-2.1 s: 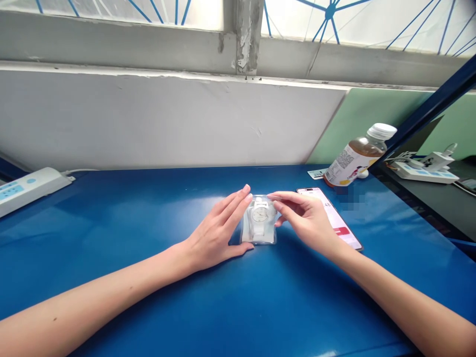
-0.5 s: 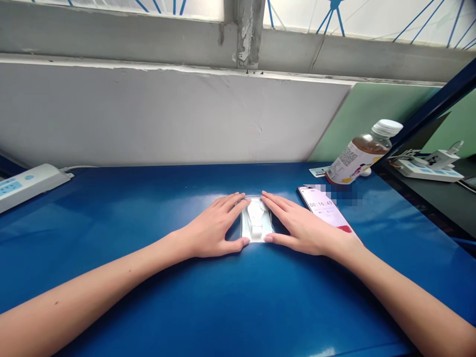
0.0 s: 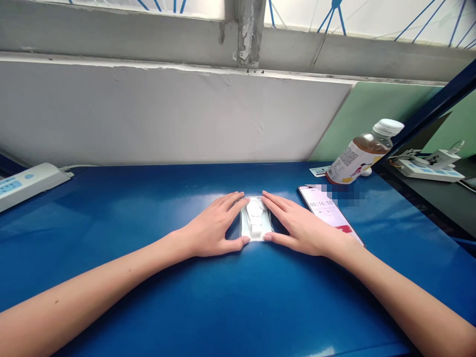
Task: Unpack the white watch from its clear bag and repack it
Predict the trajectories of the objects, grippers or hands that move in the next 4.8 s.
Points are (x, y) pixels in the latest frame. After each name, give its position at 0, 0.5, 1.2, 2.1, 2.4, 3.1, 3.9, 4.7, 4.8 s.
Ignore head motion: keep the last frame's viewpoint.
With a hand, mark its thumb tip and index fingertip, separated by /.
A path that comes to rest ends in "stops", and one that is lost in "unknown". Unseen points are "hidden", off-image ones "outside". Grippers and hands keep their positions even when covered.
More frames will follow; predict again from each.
clear plastic bag with white label: (256, 219) (256, 218) (256, 218) (250, 210) (253, 213) stops
left hand: (246, 240)/(250, 201) (249, 244)/(252, 202) (248, 241)/(251, 201) (245, 225)/(244, 198) (245, 230)/(249, 201) (248, 229)/(239, 198) (243, 231)/(241, 199) (242, 228)/(245, 199) (242, 227)/(244, 200)

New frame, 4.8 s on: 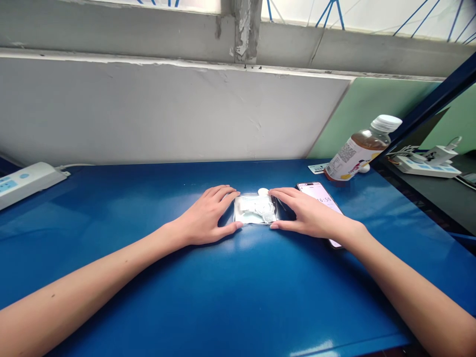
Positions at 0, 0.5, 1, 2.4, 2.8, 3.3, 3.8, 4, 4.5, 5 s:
left hand: (241, 224)/(243, 197) (242, 225)/(242, 198) (243, 226)/(241, 197) (240, 219)/(241, 199) (240, 223)/(241, 190) (242, 232)/(239, 198) stops
right hand: (273, 228)/(266, 194) (273, 226)/(266, 192) (272, 228)/(267, 194) (276, 215)/(261, 203) (275, 207)/(267, 198) (272, 216)/(266, 194) (271, 231)/(264, 193) (271, 231)/(266, 195) (271, 231)/(266, 195) (264, 218)/(262, 197)

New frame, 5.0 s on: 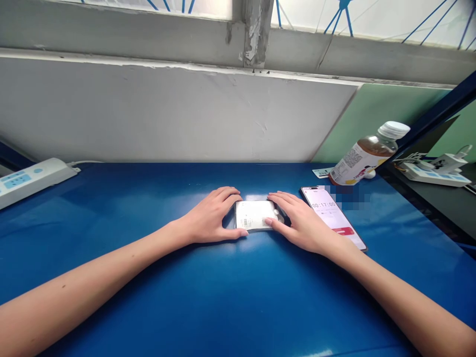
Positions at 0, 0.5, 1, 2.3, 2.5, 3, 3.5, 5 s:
left hand: (247, 235)/(245, 201) (246, 230)/(249, 203) (244, 230)/(248, 205) (245, 228)/(249, 203) (244, 228)/(249, 202) (244, 229)/(249, 204) (243, 228)/(247, 203) (244, 225)/(246, 202)
right hand: (268, 220)/(266, 199) (280, 215)/(266, 197) (282, 215)/(268, 198) (272, 220)/(272, 220) (272, 221)/(270, 220) (272, 220)/(266, 217) (272, 218)/(266, 216) (272, 221)/(268, 212)

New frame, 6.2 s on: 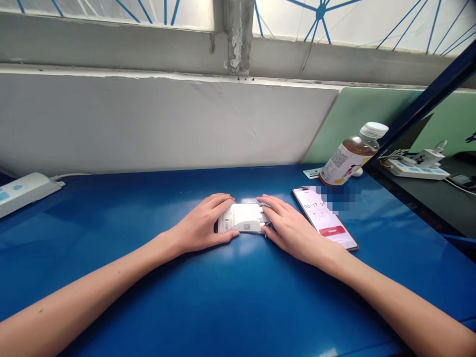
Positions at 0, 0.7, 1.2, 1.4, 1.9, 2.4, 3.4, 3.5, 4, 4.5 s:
white wristwatch: (248, 216) (247, 217) (248, 216) (248, 216) (250, 215) (266, 216) (273, 191) (279, 185) (262, 224) (276, 211)
left hand: (236, 233)/(237, 206) (237, 233)/(239, 209) (237, 233)/(238, 208) (236, 232)/(236, 207) (236, 231)/(237, 208) (237, 233)/(237, 208) (236, 229)/(236, 206) (237, 229)/(237, 202) (255, 241)/(260, 211) (257, 227)/(267, 238)
right hand: (265, 225)/(259, 215) (264, 223)/(256, 217) (266, 220)/(259, 217) (269, 218)/(263, 215) (268, 225)/(261, 216) (268, 224)/(266, 216) (282, 196)/(278, 189) (287, 192)/(282, 183) (263, 237)/(253, 225) (261, 219)/(258, 217)

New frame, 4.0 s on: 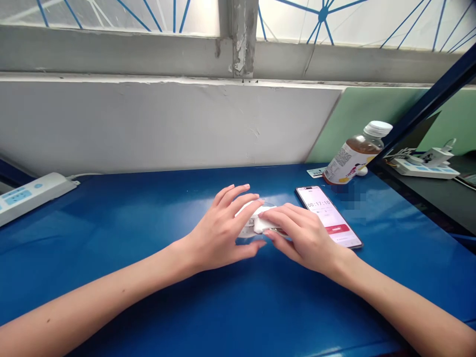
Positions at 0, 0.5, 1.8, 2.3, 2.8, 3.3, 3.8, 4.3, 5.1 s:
white wristwatch: (266, 220) (280, 207) (247, 186) (247, 187) (245, 195) (249, 196) (246, 189) (250, 184) (255, 178)
left hand: (260, 237)/(264, 208) (262, 223)/(272, 234) (258, 204)/(269, 223) (259, 207)/(268, 225) (258, 218)/(261, 217) (260, 221)/(275, 224) (260, 213)/(273, 223) (259, 213)/(269, 220) (271, 239)/(279, 214)
right hand: (268, 233)/(258, 222) (266, 215)/(263, 213) (250, 160)/(226, 175) (252, 173)/(226, 176) (244, 170)/(236, 166) (241, 174)/(226, 178) (239, 177)/(221, 183) (243, 173)/(228, 170) (261, 155)/(241, 160)

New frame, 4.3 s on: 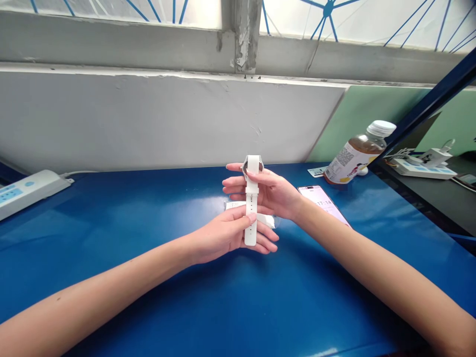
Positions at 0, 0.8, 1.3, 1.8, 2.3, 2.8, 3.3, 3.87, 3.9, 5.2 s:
white wristwatch: (252, 183) (258, 177) (251, 174) (246, 184) (253, 190) (255, 193) (251, 190) (255, 192) (254, 192) (263, 215)
left hand: (261, 213)/(271, 220) (276, 241)/(282, 214) (252, 193)/(258, 183) (262, 207)/(265, 212) (268, 210)/(274, 223) (268, 209)/(270, 228) (262, 208)/(269, 216) (265, 211)/(274, 224) (265, 211)/(274, 224) (252, 224)/(262, 216)
right hand: (246, 172)/(230, 168) (263, 153)/(243, 158) (257, 152)/(244, 161) (244, 163)/(234, 180) (252, 156)/(231, 176) (259, 151)/(232, 171) (249, 158)/(229, 172) (251, 156)/(232, 172) (251, 156)/(232, 172) (280, 229)/(265, 216)

